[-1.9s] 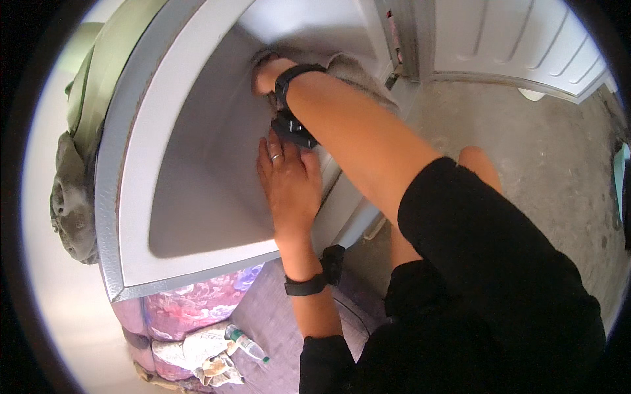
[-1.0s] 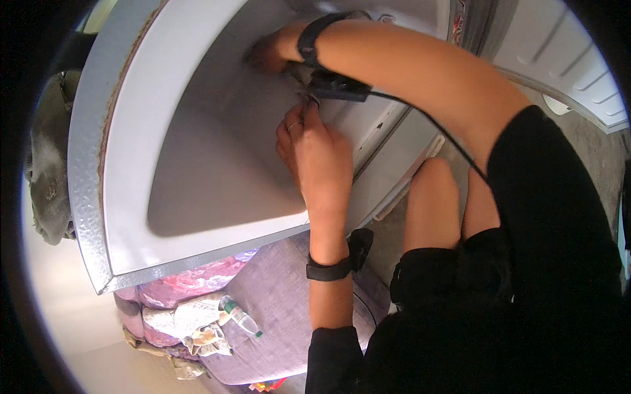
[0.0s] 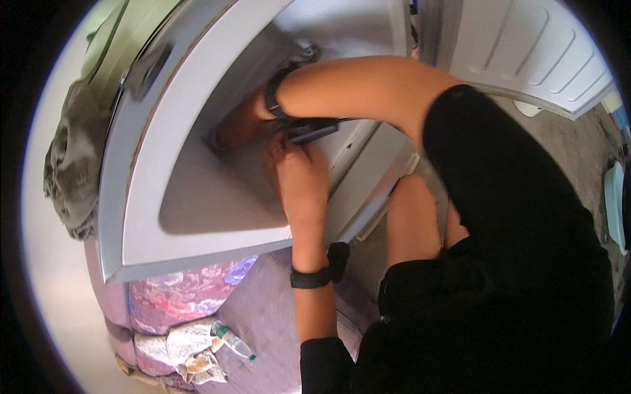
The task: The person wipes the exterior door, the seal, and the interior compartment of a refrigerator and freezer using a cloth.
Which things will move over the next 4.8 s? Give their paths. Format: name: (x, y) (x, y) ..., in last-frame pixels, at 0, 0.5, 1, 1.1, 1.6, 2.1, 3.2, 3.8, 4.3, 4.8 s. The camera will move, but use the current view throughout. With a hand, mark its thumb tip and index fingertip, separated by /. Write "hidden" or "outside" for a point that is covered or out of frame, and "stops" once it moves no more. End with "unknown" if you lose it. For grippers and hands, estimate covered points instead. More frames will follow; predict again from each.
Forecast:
gray cleaning cloth: (301, 56) (286, 98) (289, 109) (297, 105) (335, 119) (367, 146) (372, 217) (292, 132) (324, 172) (353, 200)
left hand: (307, 143)/(297, 132) (298, 149)/(290, 131) (293, 152)/(287, 135) (295, 151)/(288, 135) (288, 149)/(285, 139) (282, 156)/(286, 145) (364, 224)/(330, 208) (313, 185)/(289, 168) (349, 241)/(332, 213) (352, 262)/(338, 238)
right hand: (239, 144)/(238, 142) (276, 75)/(276, 69) (282, 82)/(278, 74) (289, 83)/(283, 74) (326, 94)/(334, 90) (313, 208)/(303, 189) (403, 217)/(388, 177) (253, 145)/(243, 137) (294, 200)/(278, 205) (350, 140)/(356, 123)

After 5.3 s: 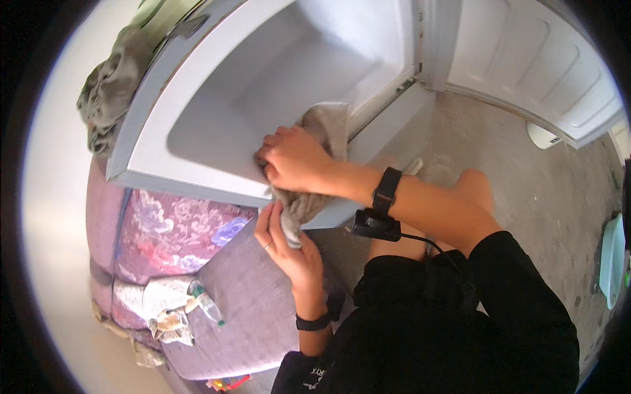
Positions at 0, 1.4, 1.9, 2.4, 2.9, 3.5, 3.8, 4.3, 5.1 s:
gray cleaning cloth: (314, 167) (175, 172) (194, 181) (345, 4) (339, 14) (376, 30) (336, 93) outside outside
left hand: (292, 228)/(279, 204) (168, 200)/(135, 181) (178, 232)/(149, 220) (316, 38)/outside (310, 47)/outside (334, 68)/(346, 11) (321, 113)/(332, 75) outside unknown
right hand: (270, 171)/(267, 161) (194, 115)/(157, 115) (185, 138)/(163, 124) outside outside outside (329, 68)/(319, 51) outside unknown

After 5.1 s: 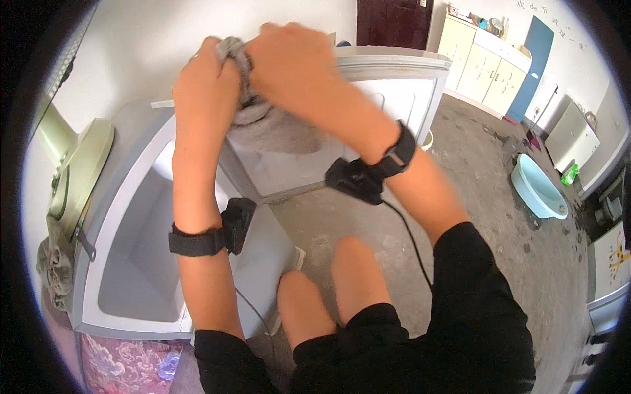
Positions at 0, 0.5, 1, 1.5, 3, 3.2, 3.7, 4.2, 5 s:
gray cleaning cloth: (258, 110) (446, 110) (381, 115) (344, 146) (358, 137) (327, 154) (390, 116) (252, 127) (301, 237)
left hand: (221, 58)/(221, 51) (441, 62)/(437, 53) (360, 125)/(356, 117) (323, 164)/(328, 149) (335, 170)/(340, 155) (316, 176)/(316, 159) (348, 146)/(360, 126) (237, 142)/(242, 111) (298, 237)/(269, 210)
right hand: (260, 65)/(265, 63) (451, 65)/(449, 51) (405, 86)/(406, 68) (370, 129)/(364, 117) (392, 70)/(388, 57) (320, 83)/(310, 68) (432, 67)/(423, 57) (278, 111)/(268, 95) (306, 221)/(291, 205)

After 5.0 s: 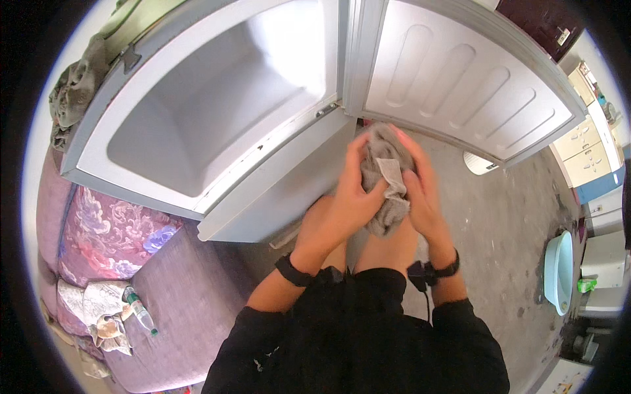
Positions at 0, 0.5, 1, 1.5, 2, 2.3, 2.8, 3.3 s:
gray cleaning cloth: (386, 177) (238, 217) (106, 244) (155, 242) (201, 316) (156, 323) (167, 293) (221, 278)
gray freezer door with white ribbed liner: (463, 84) (477, 83) (472, 104) (462, 161) (397, 189) (297, 184) (202, 113) (198, 130)
left hand: (381, 175)/(365, 132) (219, 210)/(217, 200) (74, 230)/(86, 229) (130, 208)/(126, 193) (211, 315)/(214, 268) (145, 315)/(130, 254) (138, 277)/(146, 243) (191, 272)/(197, 238)
right hand: (403, 166)/(396, 140) (562, 153)/(549, 140) (545, 209)/(542, 193) (489, 313)/(489, 284) (391, 344)/(400, 299) (290, 312)/(299, 289) (210, 229)/(180, 215) (253, 271)/(233, 239)

